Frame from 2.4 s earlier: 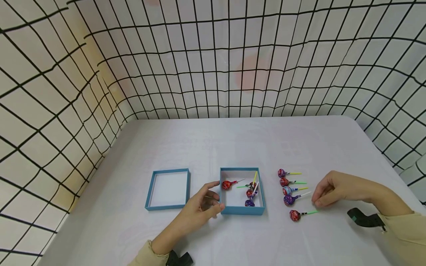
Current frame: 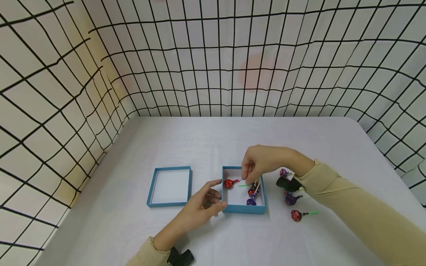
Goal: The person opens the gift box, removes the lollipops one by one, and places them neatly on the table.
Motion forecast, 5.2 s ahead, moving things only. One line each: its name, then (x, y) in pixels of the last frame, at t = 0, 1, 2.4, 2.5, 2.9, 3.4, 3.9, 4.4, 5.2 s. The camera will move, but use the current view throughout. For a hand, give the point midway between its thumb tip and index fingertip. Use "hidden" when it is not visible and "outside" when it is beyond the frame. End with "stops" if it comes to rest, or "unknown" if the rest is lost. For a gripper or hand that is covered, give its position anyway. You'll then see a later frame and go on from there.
red lollipop with green stick: (252, 185) (253, 185) (248, 190) (248, 190) (244, 186) (243, 183) (244, 178) (259, 172) (291, 166)
right hand: (249, 182) (242, 188) (247, 175) (248, 174) (253, 173) (255, 171) (260, 167) (278, 162) (313, 160)

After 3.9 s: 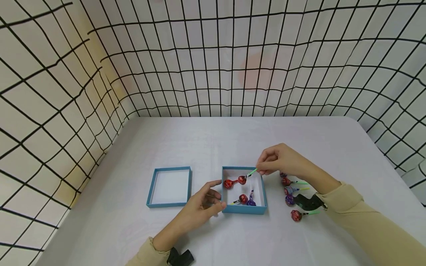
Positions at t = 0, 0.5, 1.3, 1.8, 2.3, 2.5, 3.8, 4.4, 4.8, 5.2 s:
red lollipop with green stick: (244, 178) (259, 172) (292, 166) (309, 166) (314, 171) (315, 172) stops
right hand: (260, 167) (278, 162) (313, 160) (330, 163) (337, 168) (337, 169) (333, 176) (334, 176) (334, 175) (330, 166)

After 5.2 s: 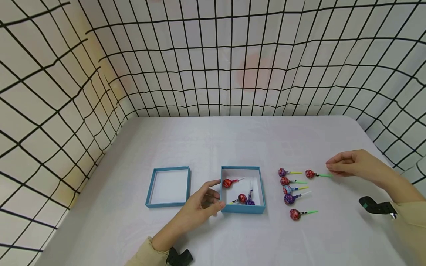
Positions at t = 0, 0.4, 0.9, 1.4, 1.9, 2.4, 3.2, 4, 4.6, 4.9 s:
right hand: (329, 165) (314, 159) (291, 159) (274, 164) (262, 171) (256, 176) (252, 183) (254, 186) (252, 183) (253, 182)

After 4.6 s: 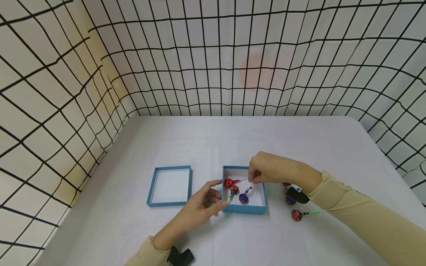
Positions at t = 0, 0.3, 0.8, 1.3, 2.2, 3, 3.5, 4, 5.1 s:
purple lollipop with white stick: (246, 196) (246, 194) (244, 190) (247, 185) (272, 177) (305, 179) (317, 182) (319, 185) (320, 186)
right hand: (254, 183) (255, 182) (255, 179) (261, 176) (291, 172) (324, 177) (335, 180) (338, 184) (337, 187)

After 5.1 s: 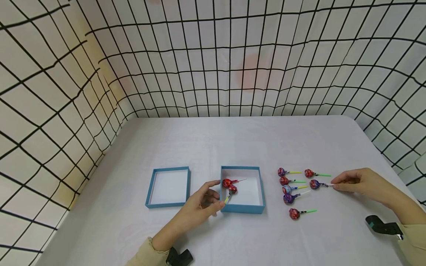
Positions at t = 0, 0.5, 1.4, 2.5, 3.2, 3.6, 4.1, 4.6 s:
right hand: (334, 185) (334, 185) (334, 177) (287, 163) (261, 168) (249, 175) (242, 182) (241, 186)

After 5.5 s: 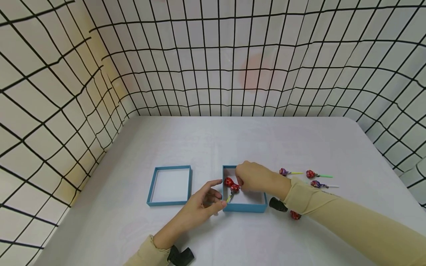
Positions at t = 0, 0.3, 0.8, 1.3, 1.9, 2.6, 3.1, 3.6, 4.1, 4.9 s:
bright red lollipop with pale stick: (230, 183) (231, 182) (233, 180) (234, 178) (237, 176) (247, 172) (258, 171) (270, 172) (286, 173) (313, 190)
right hand: (246, 187) (245, 189) (248, 186) (250, 183) (255, 182) (265, 178) (275, 177) (287, 179) (304, 181) (329, 194)

